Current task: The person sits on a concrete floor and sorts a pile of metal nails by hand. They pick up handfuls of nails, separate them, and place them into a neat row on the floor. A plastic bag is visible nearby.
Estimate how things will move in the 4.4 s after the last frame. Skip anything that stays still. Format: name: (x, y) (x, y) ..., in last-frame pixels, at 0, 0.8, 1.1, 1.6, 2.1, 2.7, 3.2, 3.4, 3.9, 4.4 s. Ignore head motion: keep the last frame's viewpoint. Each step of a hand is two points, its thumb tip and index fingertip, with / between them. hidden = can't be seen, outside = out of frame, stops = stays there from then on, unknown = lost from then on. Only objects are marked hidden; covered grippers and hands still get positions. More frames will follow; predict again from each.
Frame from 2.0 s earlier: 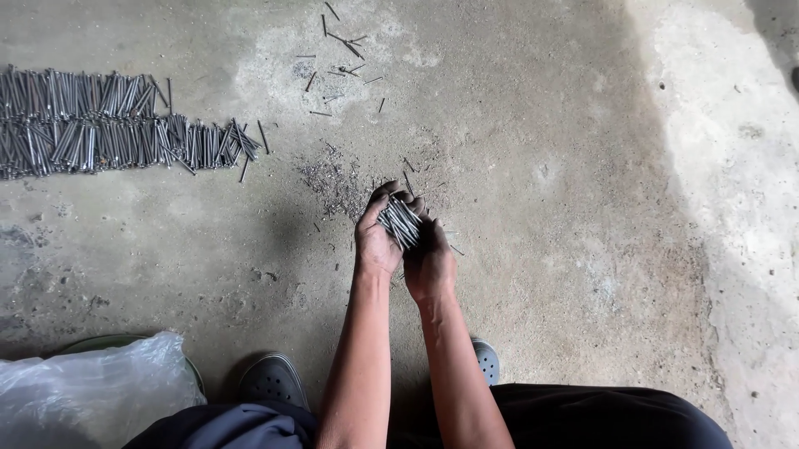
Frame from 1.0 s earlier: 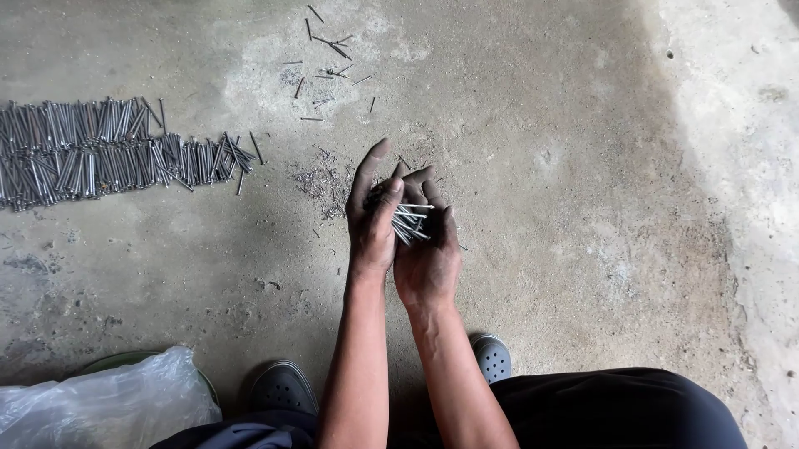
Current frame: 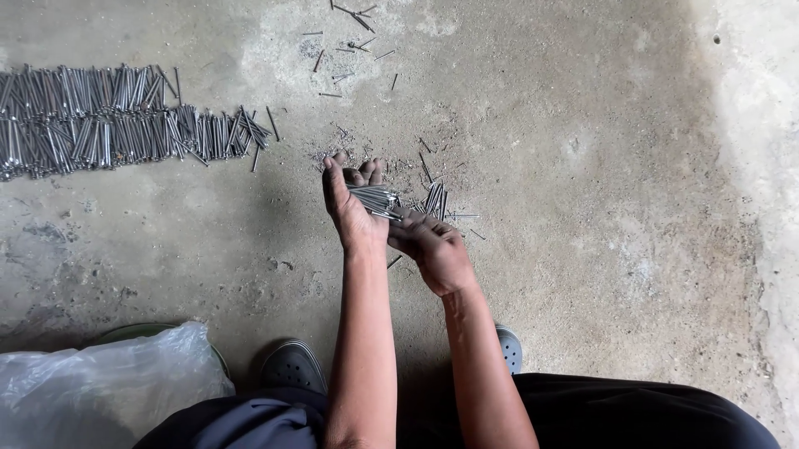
bunch of long metal nails: (373, 201) (338, 222) (369, 223) (388, 224) (376, 250) (379, 250) (380, 248) (390, 246) stops
left hand: (325, 161)/(341, 158) (303, 205)/(317, 201) (355, 200)/(355, 200) (369, 190)/(386, 194) (375, 211)/(372, 223) (361, 209)/(375, 224) (363, 210)/(376, 222) (371, 210)/(384, 223) stops
right hand: (405, 222)/(395, 213) (399, 136)/(391, 150) (410, 181)/(404, 190) (468, 220)/(468, 215) (477, 234)/(483, 230) (414, 231)/(425, 221) (437, 231)/(439, 229) (423, 236)/(423, 235) (425, 206)/(436, 208) (441, 212)/(451, 212)

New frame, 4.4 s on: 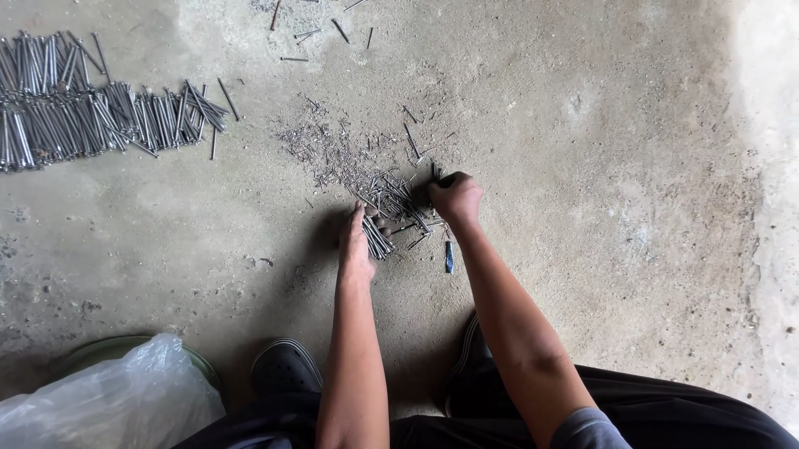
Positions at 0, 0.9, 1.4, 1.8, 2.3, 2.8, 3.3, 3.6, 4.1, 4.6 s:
bunch of long metal nails: (377, 237) (379, 231) (375, 226) (366, 235) (355, 232) (353, 218) (375, 232) (365, 239) (374, 236) (393, 227)
left hand: (355, 199)/(372, 212) (367, 193)/(372, 193) (354, 198)/(371, 198) (347, 203)/(352, 200) (343, 200)/(339, 203) (325, 191)/(341, 190) (348, 196)/(363, 205) (340, 208)/(354, 214) (349, 202)/(366, 206) (367, 176)/(389, 198)
right hand: (430, 188)/(440, 187) (449, 180)/(451, 180) (405, 153)/(407, 155) (407, 146)/(413, 140) (415, 117)/(420, 116) (383, 147)/(375, 141) (442, 187)/(452, 188) (443, 186)/(447, 188) (442, 197)/(435, 199) (459, 220)/(459, 212)

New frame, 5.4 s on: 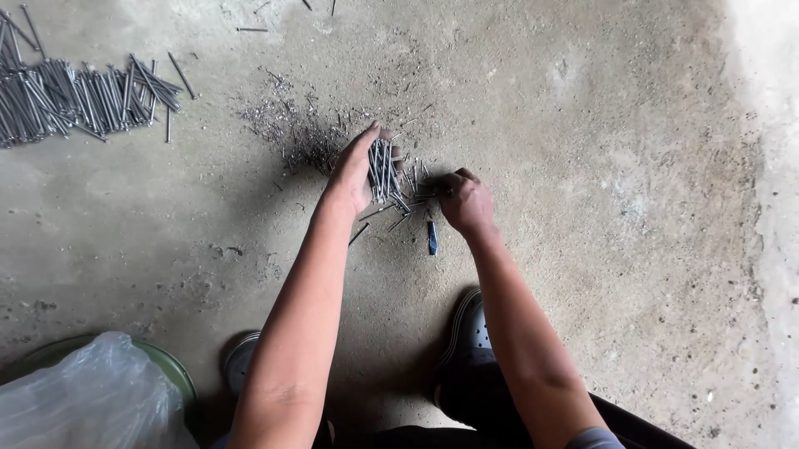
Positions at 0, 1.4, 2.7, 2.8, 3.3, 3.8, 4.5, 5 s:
bunch of long metal nails: (382, 170) (319, 219) (317, 205) (323, 206) (321, 227) (332, 209) (333, 211) (350, 209)
left hand: (379, 123)/(392, 136) (312, 182)/(316, 192) (337, 197)/(327, 199) (339, 207)/(333, 204) (327, 194)/(331, 199) (299, 165)/(328, 182) (315, 171)/(331, 177) (336, 170)/(352, 175)
right hand: (432, 189)/(432, 184) (402, 107)/(397, 113) (349, 192)/(361, 183) (345, 192)/(356, 187) (362, 187)/(365, 191) (405, 159)/(408, 157) (397, 192)/(401, 184) (396, 188)/(399, 185)

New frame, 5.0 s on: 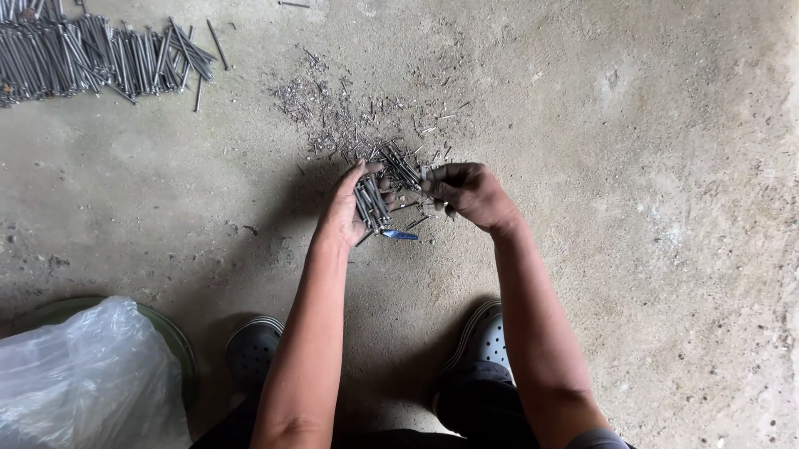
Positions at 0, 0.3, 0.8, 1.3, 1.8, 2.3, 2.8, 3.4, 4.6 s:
bunch of long metal nails: (371, 203) (372, 204) (356, 198) (353, 200) (367, 201) (365, 207) (347, 205) (342, 206) (354, 201)
left hand: (362, 161)/(377, 169) (366, 164)/(377, 171) (349, 162)/(359, 162) (343, 163)/(354, 164) (359, 164)/(372, 165) (367, 177)/(372, 172) (348, 191)/(343, 171) (360, 181)/(356, 173) (352, 172)/(360, 158)
right hand: (422, 188)/(425, 185) (407, 183)/(417, 178) (426, 180)/(427, 165) (408, 181)/(418, 178) (416, 184)/(414, 185) (410, 172)/(419, 169) (397, 146)/(389, 113) (386, 154)/(391, 144) (402, 179)/(398, 183)

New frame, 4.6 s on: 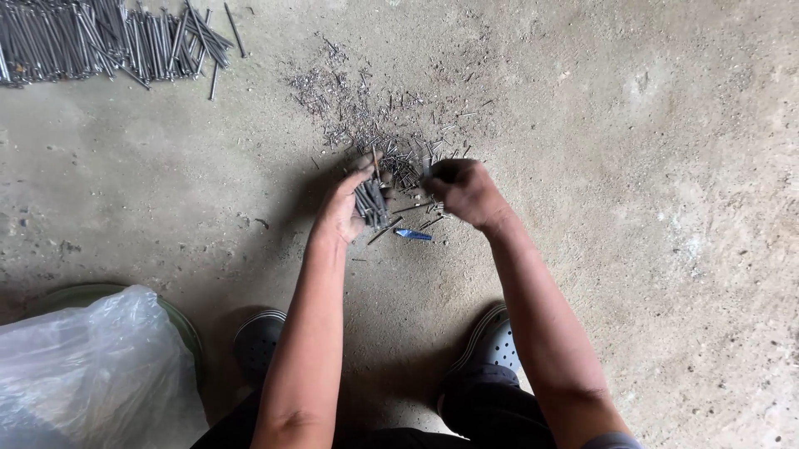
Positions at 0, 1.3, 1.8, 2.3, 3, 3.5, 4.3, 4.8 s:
bunch of long metal nails: (371, 200) (352, 208) (342, 212) (338, 212) (340, 203) (351, 209) (382, 206) (427, 213)
small blue scrap: (413, 234) (413, 234) (413, 234) (413, 234) (406, 243) (380, 252) stops
left hand: (371, 169)/(380, 155) (349, 182)/(347, 159) (341, 181)/(338, 168) (337, 179)/(330, 158) (334, 177)/(330, 165) (335, 175)/(343, 166) (391, 176)/(392, 163) (444, 182)/(451, 164)
right hand: (422, 180)/(418, 184) (448, 170)/(451, 159) (414, 171)/(418, 166) (438, 169)/(443, 151) (422, 195)/(418, 192) (426, 207)/(425, 207) (468, 215)/(464, 207) (459, 135)/(455, 148)

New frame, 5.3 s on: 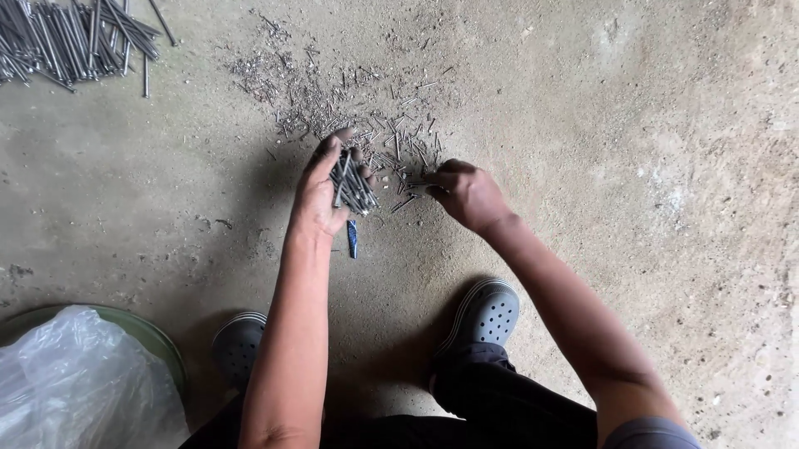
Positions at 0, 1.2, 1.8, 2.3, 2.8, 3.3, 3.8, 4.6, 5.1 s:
bunch of long metal nails: (353, 183) (317, 189) (348, 177) (317, 183) (173, 139) (18, 46) (31, 41) (30, 32) (30, 32)
left hand: (333, 141)/(350, 133) (280, 156)/(303, 142) (306, 146)/(334, 130) (332, 161)/(336, 157) (149, 94)/(151, 103) (59, 36)/outside (69, 9)/outside (324, 154)/(330, 141) (363, 198)/(368, 182)
right hand: (429, 190)/(422, 184) (450, 164)/(448, 159) (370, 143)/(351, 141) (318, 198)/(308, 169) (311, 169)/(295, 154) (368, 148)/(359, 141) (490, 79)/(498, 43) (438, 154)/(435, 158) (427, 144)/(428, 136)

